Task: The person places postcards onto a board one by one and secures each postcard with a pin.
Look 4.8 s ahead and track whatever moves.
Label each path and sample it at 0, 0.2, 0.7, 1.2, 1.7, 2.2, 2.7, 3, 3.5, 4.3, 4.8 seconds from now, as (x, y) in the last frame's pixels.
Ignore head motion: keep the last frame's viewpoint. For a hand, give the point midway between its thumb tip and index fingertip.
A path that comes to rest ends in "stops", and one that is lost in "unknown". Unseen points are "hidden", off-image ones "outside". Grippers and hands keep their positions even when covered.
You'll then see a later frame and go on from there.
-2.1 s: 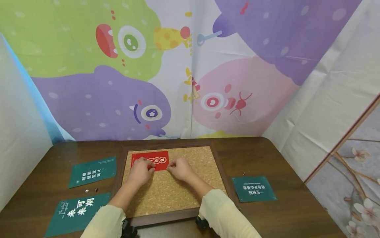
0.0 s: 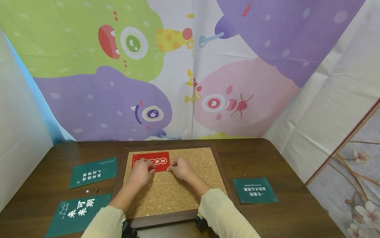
left hand: (155, 167) (155, 167) (156, 167) (155, 167) (155, 168) (155, 167) (155, 167) (155, 167) (155, 167) (148, 162) (139, 162)
right hand: (168, 166) (168, 167) (169, 167) (169, 167) (169, 167) (170, 166) (170, 166) (170, 166) (170, 166) (178, 160) (193, 156)

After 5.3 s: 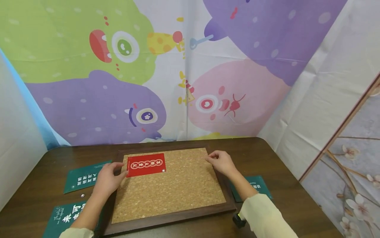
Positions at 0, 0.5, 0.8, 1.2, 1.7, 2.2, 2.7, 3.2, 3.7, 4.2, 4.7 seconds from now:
green postcard with white text: (252, 188) (252, 188) (252, 188) (252, 188) (252, 188) (252, 188) (250, 188) (248, 187) (246, 178) (246, 172) (242, 167)
left hand: (127, 166) (125, 168) (123, 168) (122, 169) (121, 170) stops
right hand: (204, 156) (220, 157) (228, 158) (240, 161) (252, 167) (256, 174) (257, 177) (256, 175) (255, 167) (255, 161) (252, 156)

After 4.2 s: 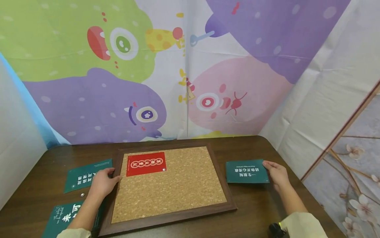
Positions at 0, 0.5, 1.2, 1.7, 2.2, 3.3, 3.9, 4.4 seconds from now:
green postcard with white text: (247, 172) (243, 166) (230, 160) (223, 158) (218, 157) (206, 156) (202, 157) (198, 157)
right hand: (256, 160) (253, 155) (240, 148) (233, 147) (229, 146) (217, 144) (213, 145) (210, 144)

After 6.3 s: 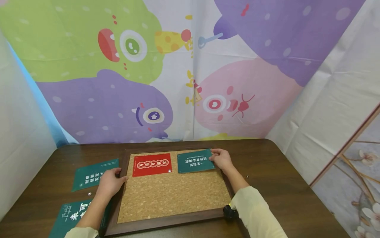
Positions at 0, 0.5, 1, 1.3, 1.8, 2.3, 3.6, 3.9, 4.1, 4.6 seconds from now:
right hand: (207, 152) (206, 153) (205, 153) (206, 153) (213, 152) (226, 153) (246, 169) (245, 172) stops

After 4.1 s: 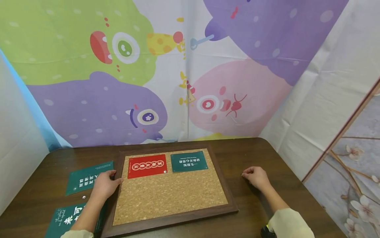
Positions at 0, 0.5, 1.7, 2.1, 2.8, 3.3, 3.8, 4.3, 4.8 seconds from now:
small metal thumbtack: (242, 175) (242, 175) (234, 168) (229, 165) (221, 164) (216, 163) (214, 163) (212, 163) (210, 164)
left hand: (120, 172) (120, 172) (122, 167) (131, 163) (149, 160) (157, 160) (162, 160) (167, 160) (172, 161)
right hand: (239, 172) (238, 173) (231, 166) (226, 163) (218, 162) (213, 161) (211, 161) (209, 162) (207, 163)

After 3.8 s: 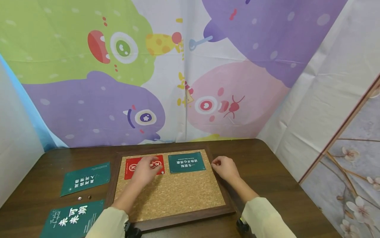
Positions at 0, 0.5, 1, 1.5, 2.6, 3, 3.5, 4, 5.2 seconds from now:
small metal thumbtack: (212, 164) (210, 164) (207, 165) (205, 166) stops
left hand: (160, 160) (164, 160) (170, 162) (175, 164) (179, 168) stops
right hand: (209, 162) (207, 162) (205, 164) (203, 165) stops

